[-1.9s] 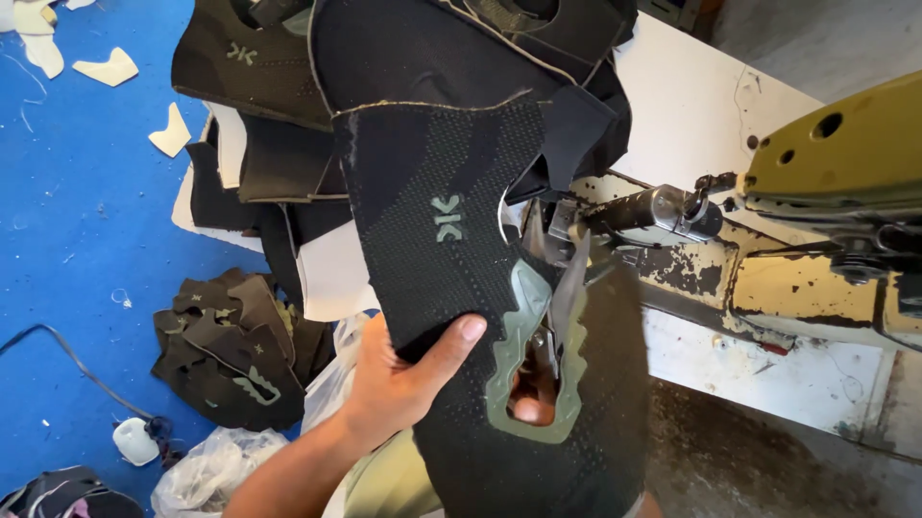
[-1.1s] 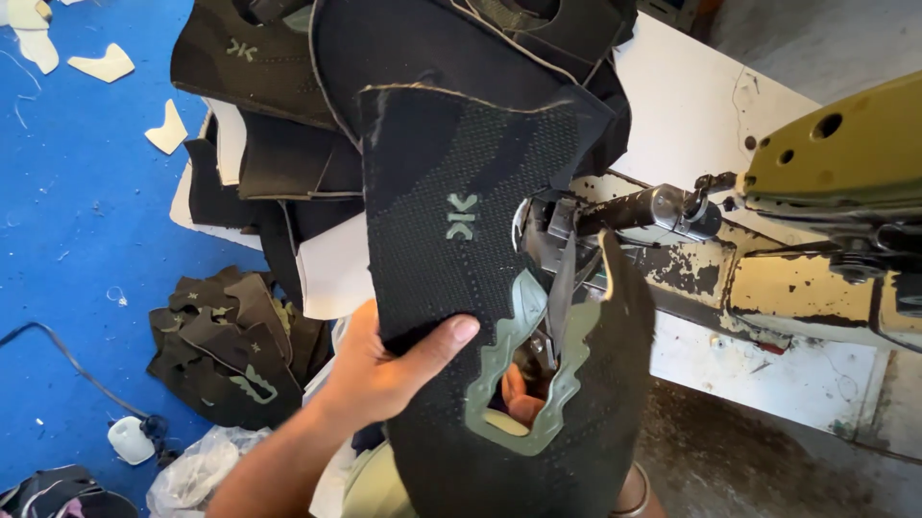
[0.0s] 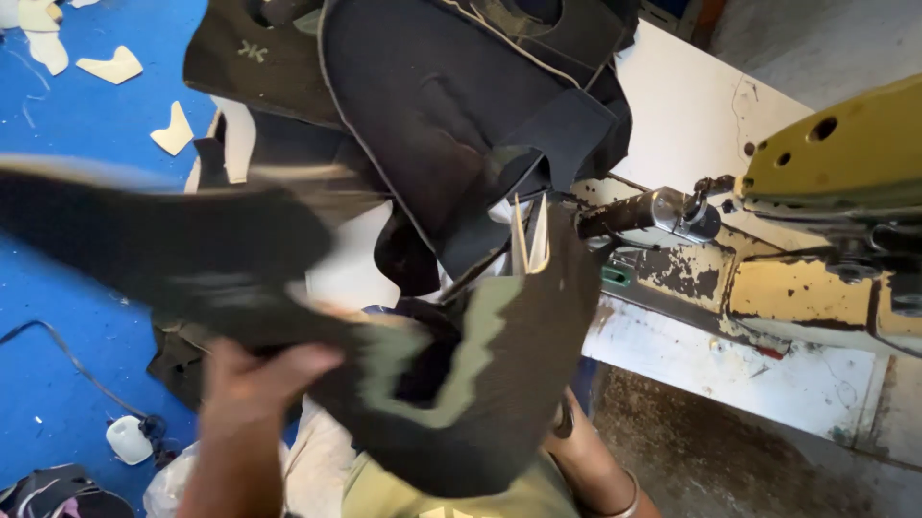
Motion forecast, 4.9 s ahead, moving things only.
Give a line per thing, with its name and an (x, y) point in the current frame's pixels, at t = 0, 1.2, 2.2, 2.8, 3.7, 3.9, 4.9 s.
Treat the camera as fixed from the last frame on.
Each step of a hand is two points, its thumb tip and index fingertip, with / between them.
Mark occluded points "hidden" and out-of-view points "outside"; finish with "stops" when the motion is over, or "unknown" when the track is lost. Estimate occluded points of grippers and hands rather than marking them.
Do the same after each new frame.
metal scissors: (530, 252) hidden (710, 377) (557, 450) (546, 348) (544, 343) (524, 358)
black shoe upper with green trim: (389, 331) (240, 373) stops
black shoe upper with green trim: (454, 115) (490, 143) (527, 341) (434, 242) (418, 249) (412, 247) (414, 242)
left hand: (326, 353)/(320, 312) (457, 212)/(392, 170) (453, 396)/(462, 352) (433, 318)/(421, 258) (469, 351)/(465, 324) (471, 352)/(468, 332) (440, 327)/(443, 298)

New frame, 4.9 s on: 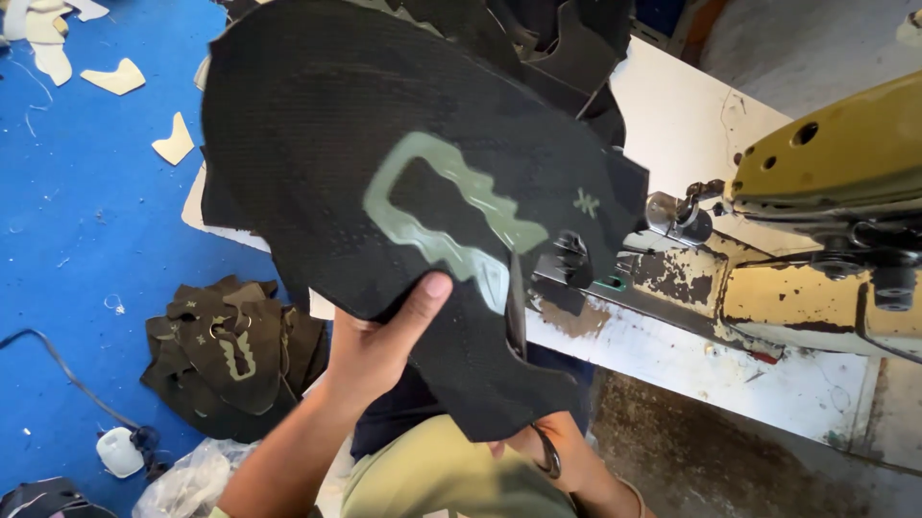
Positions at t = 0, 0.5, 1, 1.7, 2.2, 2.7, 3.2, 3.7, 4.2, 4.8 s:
metal scissors: (519, 338) (538, 359) (527, 377) (534, 382) (532, 378) (548, 384) (528, 375) (521, 370) (532, 372) (530, 375)
black shoe upper with green trim: (425, 201) (470, 230) (487, 235) (505, 265) (496, 265) (502, 280) (490, 280) (481, 286) (481, 299) (480, 294)
left hand: (444, 290)/(447, 264) (462, 310)/(468, 284) (447, 301)/(448, 282) (468, 325)/(478, 312) (468, 315)/(478, 268) (484, 336)/(489, 307) (465, 293)/(462, 231) (469, 300)/(471, 230) (480, 314)/(484, 267) (475, 313)/(463, 269)
right hand: (501, 435)/(493, 435) (516, 405)/(483, 365) (509, 440)/(524, 444) (520, 445)/(515, 421) (512, 431)/(523, 428) (508, 430)/(486, 379) (505, 427)/(517, 426) (504, 427)/(511, 419) (506, 425)/(487, 365) (510, 428)/(496, 404)

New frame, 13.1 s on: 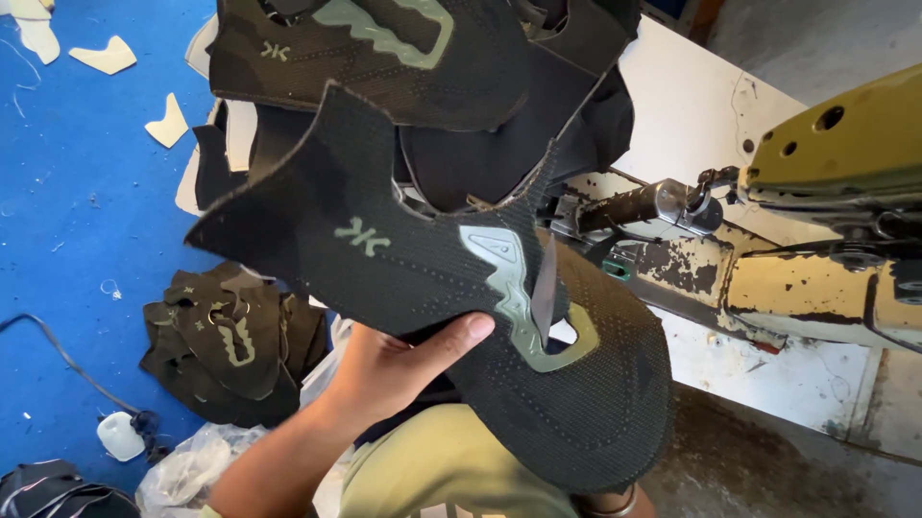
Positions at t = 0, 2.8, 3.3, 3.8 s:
black shoe upper with green trim: (468, 295) (471, 343) (475, 342) (483, 340)
left hand: (481, 327)/(485, 298) (458, 304)/(459, 272) (455, 323)/(459, 293) (465, 316)/(474, 290)

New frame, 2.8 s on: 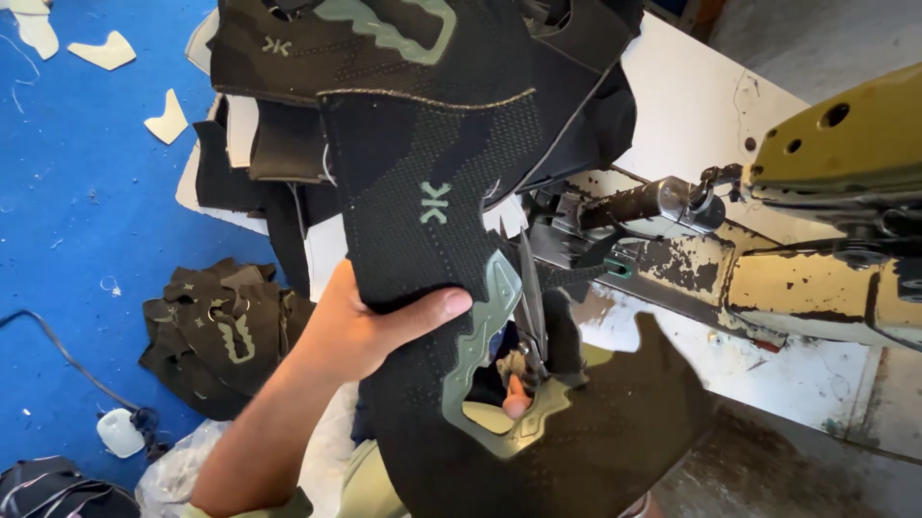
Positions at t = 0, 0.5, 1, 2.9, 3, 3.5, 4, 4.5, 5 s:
metal scissors: hidden hidden (524, 320) (546, 349) (554, 351) (604, 357) (579, 371) (567, 337) (569, 320)
black shoe upper with green trim: (468, 345) (474, 345) (479, 341) (257, 325) stops
black shoe upper with green trim: (372, 46) (372, 46) (372, 46) hidden (402, 194) (470, 236) (503, 214) (503, 184) (490, 167)
left hand: (456, 306)/(457, 274) (453, 325)/(458, 295) (463, 318)/(473, 292) unknown

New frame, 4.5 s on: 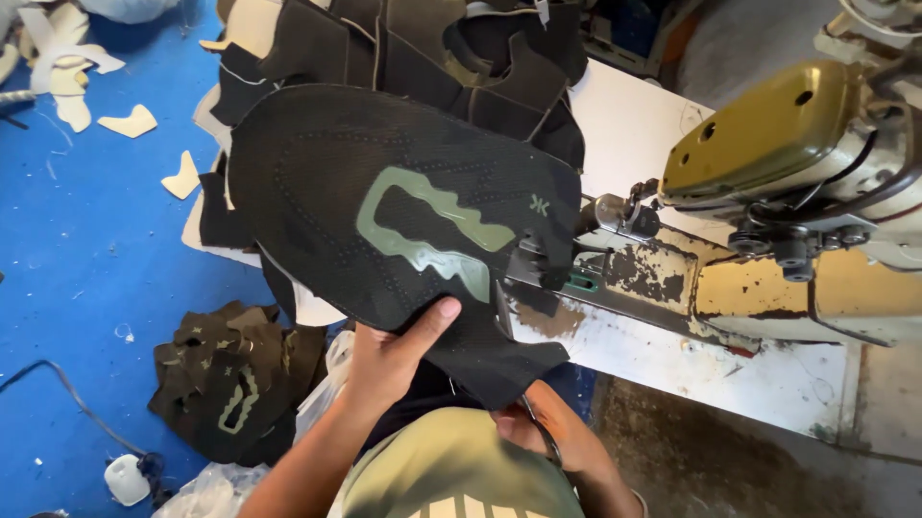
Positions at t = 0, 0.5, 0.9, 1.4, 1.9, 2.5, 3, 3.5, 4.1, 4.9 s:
metal scissors: (513, 360) (511, 343) (502, 329) (513, 323) (517, 328) (502, 318) (507, 328) (490, 341) (489, 344) (493, 351)
black shoe upper with green trim: (411, 227) (401, 216) (392, 210) (402, 216) (410, 220) (403, 216) (416, 212) (415, 213) (442, 221) (444, 236)
left hand: (451, 309)/(446, 282) (454, 301)/(453, 281) (445, 302)/(446, 282) (449, 297)/(453, 274) (448, 301)/(455, 283) (432, 291)/(437, 275) (432, 294)/(438, 276) (409, 274)/(416, 259) (412, 274)/(415, 265) (421, 277)/(424, 243)
right hand: (502, 423)/(485, 374) (500, 412)/(481, 355) (487, 409)/(471, 362) (482, 411)/(479, 391) (504, 427)/(498, 385) (487, 420)/(482, 367) (493, 403)/(490, 354) (471, 405)/(464, 384) (473, 396)/(490, 405) (475, 398)/(492, 401)

